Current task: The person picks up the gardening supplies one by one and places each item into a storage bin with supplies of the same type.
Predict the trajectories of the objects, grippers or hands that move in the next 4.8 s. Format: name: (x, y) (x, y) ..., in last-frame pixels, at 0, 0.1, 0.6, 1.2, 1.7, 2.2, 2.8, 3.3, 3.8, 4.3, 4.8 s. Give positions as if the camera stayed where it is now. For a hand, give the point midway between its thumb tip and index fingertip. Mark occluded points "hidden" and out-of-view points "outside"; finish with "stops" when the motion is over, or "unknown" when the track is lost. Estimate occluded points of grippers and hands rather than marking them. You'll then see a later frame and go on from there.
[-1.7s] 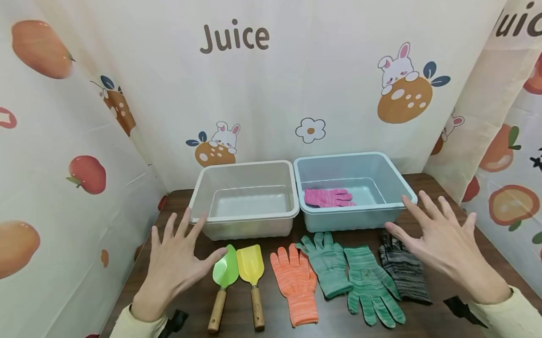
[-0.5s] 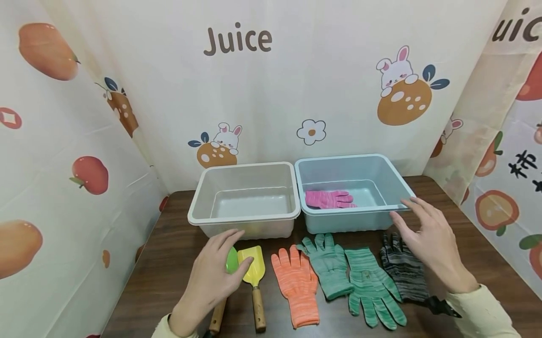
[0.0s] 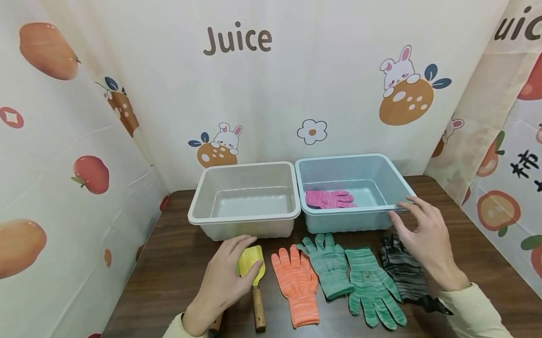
left hand: (258, 253) (260, 255) (271, 259) (283, 269) (292, 277) (297, 286) (296, 289) (294, 286) (295, 284) (297, 277) (296, 274)

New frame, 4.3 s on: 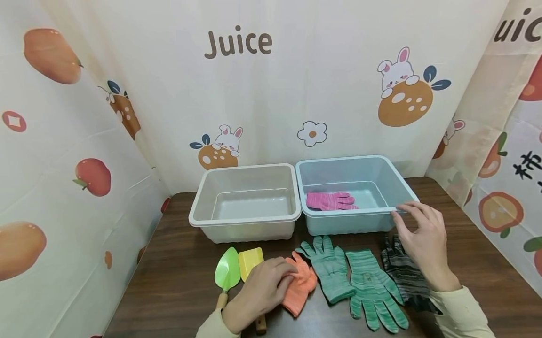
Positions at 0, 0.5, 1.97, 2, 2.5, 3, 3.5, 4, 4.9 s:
orange knit glove: (299, 283) (298, 279) (305, 256) (305, 255) (314, 248) (318, 239) (322, 221) (324, 211) (327, 201)
left hand: (297, 279) (296, 275) (297, 250) (298, 250) (306, 240) (308, 230) (311, 213) (314, 204) (319, 194)

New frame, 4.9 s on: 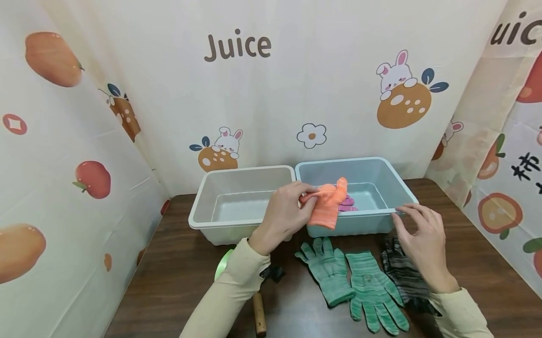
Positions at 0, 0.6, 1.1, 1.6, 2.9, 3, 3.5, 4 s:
orange knit glove: (327, 203) (334, 194) (335, 190) (341, 189) (329, 206) stops
left hand: (319, 196) (326, 185) (327, 181) (332, 181) (328, 186) (328, 187) (328, 193) (330, 199)

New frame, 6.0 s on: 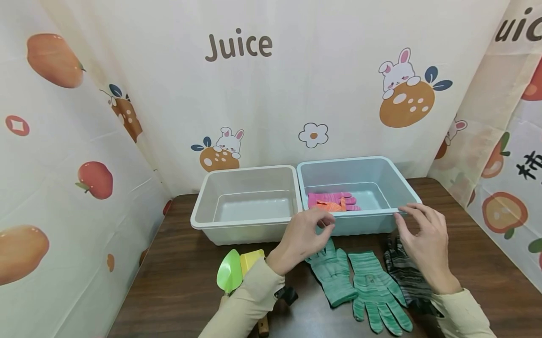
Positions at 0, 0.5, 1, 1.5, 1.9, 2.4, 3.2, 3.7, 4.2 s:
left hand: (335, 226) (338, 236) (340, 243) (340, 248) (340, 251) (338, 255) (340, 264) stops

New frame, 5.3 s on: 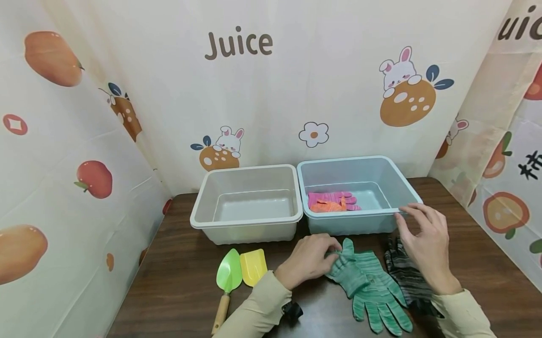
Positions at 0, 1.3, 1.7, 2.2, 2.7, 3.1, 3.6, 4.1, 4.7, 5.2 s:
green knit glove: (347, 269) (350, 251) (350, 244) (352, 234) (352, 226) (350, 220) (347, 212) (343, 203) (343, 190) (345, 184)
left hand: (342, 255) (340, 241) (341, 234) (341, 226) (340, 216) (338, 209) (335, 203) (331, 194) (331, 183) (332, 177)

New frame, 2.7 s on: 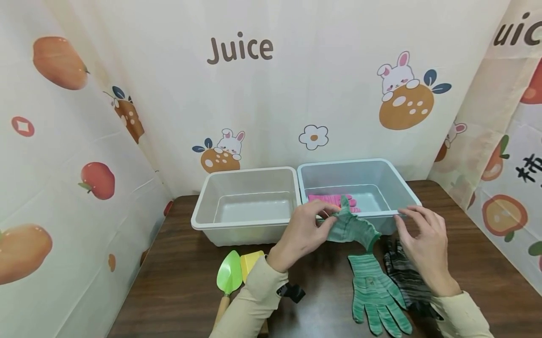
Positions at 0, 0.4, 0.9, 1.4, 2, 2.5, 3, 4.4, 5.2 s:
green knit glove: (351, 227) (349, 221) (348, 213) (343, 204) (342, 192) (344, 186) (342, 183) (341, 192) (342, 210)
left hand: (339, 217) (337, 211) (334, 204) (331, 196) (330, 184) (331, 179) (332, 179) (334, 187) (333, 194)

